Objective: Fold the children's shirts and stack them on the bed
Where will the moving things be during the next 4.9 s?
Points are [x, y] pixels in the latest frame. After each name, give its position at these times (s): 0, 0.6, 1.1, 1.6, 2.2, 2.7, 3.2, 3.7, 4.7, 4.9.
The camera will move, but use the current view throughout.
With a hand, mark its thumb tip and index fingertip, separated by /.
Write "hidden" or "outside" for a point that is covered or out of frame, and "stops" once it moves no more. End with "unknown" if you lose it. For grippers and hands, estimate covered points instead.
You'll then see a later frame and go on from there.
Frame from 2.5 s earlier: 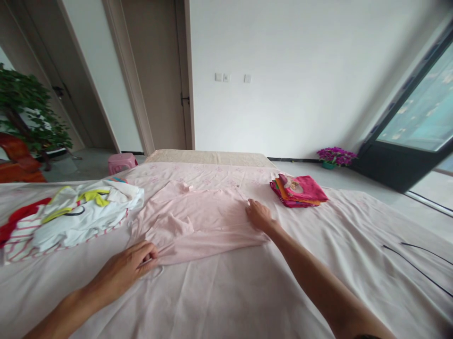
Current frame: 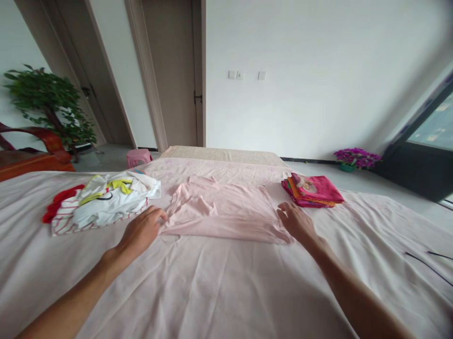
left hand: [154, 224]/[165, 221] [191, 231]/[194, 219] [217, 233]/[221, 219] [203, 224]/[209, 218] [190, 217]/[193, 215] [190, 218]/[193, 210] [189, 219]/[190, 208] [189, 219]/[190, 208] [189, 222]/[190, 211] [192, 213]/[191, 212]
right hand: [279, 210]/[279, 208] [253, 232]/[250, 215] [232, 243]/[229, 222] [270, 229]/[267, 217] [212, 204]/[214, 199] [220, 201]/[215, 193] [206, 207]/[208, 196] [221, 215]/[221, 203] [257, 219]/[258, 207] [257, 219]/[258, 207]

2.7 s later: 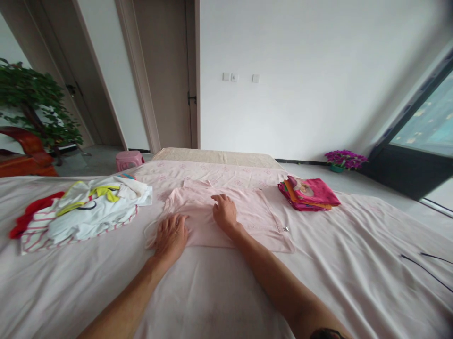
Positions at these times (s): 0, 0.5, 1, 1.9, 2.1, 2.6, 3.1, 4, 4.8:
light pink shirt with butterfly print: [218, 216] [218, 216] [218, 215] [219, 216] [223, 216] [220, 217] [221, 218] [225, 224] [226, 223]
left hand: [184, 227]/[187, 218] [183, 227]/[184, 216] [183, 228]/[183, 216] [183, 231]/[184, 218] [186, 221]/[185, 220] [194, 179]/[191, 177] [196, 185]/[196, 184] [182, 219]/[183, 217] [174, 215]/[174, 213]
right hand: [216, 206]/[211, 198] [201, 214]/[203, 202] [217, 223]/[217, 209] [255, 225]/[256, 212] [255, 225]/[256, 212] [256, 225]/[255, 213] [256, 224]/[255, 212] [263, 203]/[256, 193] [265, 191]/[259, 189]

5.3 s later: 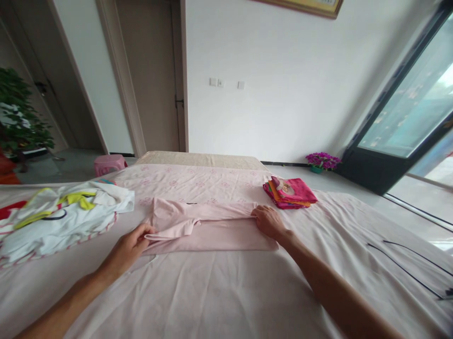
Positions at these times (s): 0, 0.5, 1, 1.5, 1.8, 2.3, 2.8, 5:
light pink shirt with butterfly print: [211, 226] [203, 225] [202, 226] [202, 226] [205, 223] [203, 225] stops
left hand: [150, 238]/[154, 234] [158, 213]/[154, 208] [161, 210]/[162, 201] [165, 217]/[167, 210] [164, 198]/[165, 192] [160, 220]/[161, 215] [151, 227]/[151, 229] [135, 222]/[140, 217]
right hand: [260, 218]/[253, 217] [253, 222]/[241, 217] [252, 222]/[240, 216] [248, 217]/[242, 217] [251, 207]/[248, 207] [252, 218]/[244, 217] [253, 222]/[246, 221] [246, 215]/[249, 205]

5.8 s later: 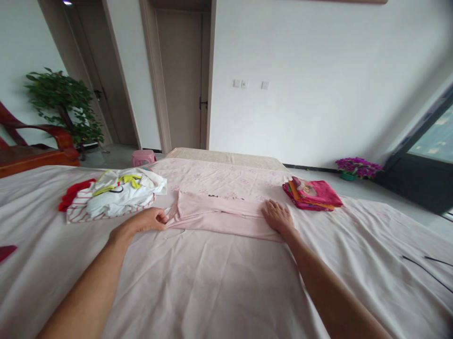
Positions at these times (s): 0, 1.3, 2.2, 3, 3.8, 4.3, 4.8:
light pink shirt with butterfly print: [224, 216] [225, 215] [225, 215] [226, 215] [229, 215] [214, 213] [207, 212]
left hand: [164, 228]/[166, 225] [174, 214]/[175, 215] [174, 210]/[175, 211] [195, 222]/[199, 212] stops
right hand: [264, 209]/[267, 201] [264, 209]/[267, 202] [265, 209]/[267, 202] [274, 210]/[274, 203] [276, 216]/[281, 221] [240, 193]/[243, 196] [218, 191]/[218, 197]

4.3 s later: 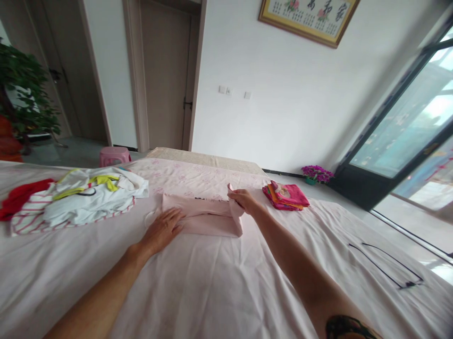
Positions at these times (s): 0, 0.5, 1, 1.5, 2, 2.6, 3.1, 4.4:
light pink shirt with butterfly print: [202, 216] [194, 215] [195, 214] [198, 214] [201, 215] [198, 215] [198, 214] [215, 214]
left hand: [181, 226]/[185, 216] [180, 226]/[185, 216] [180, 224]/[185, 216] [193, 206]/[194, 202] [202, 204]/[202, 199] [212, 214]/[211, 205] [214, 212]/[211, 202] [200, 203]/[202, 198]
right hand: [228, 196]/[230, 198] [206, 194]/[206, 199] [198, 217]/[198, 204] [211, 222]/[211, 210] [214, 219]/[213, 209] [227, 215]/[226, 205] [226, 210]/[225, 212] [228, 202]/[227, 193]

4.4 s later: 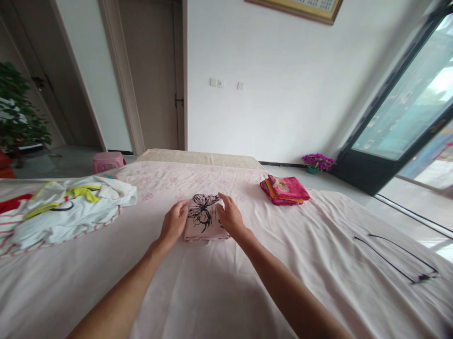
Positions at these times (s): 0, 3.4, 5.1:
light pink shirt with butterfly print: [205, 218] [207, 195] [286, 182]
left hand: [188, 207]/[190, 201] [198, 190]/[202, 189] [216, 215]/[214, 214]
right hand: [218, 204]/[217, 193] [243, 193]/[226, 189] [299, 181]/[299, 178]

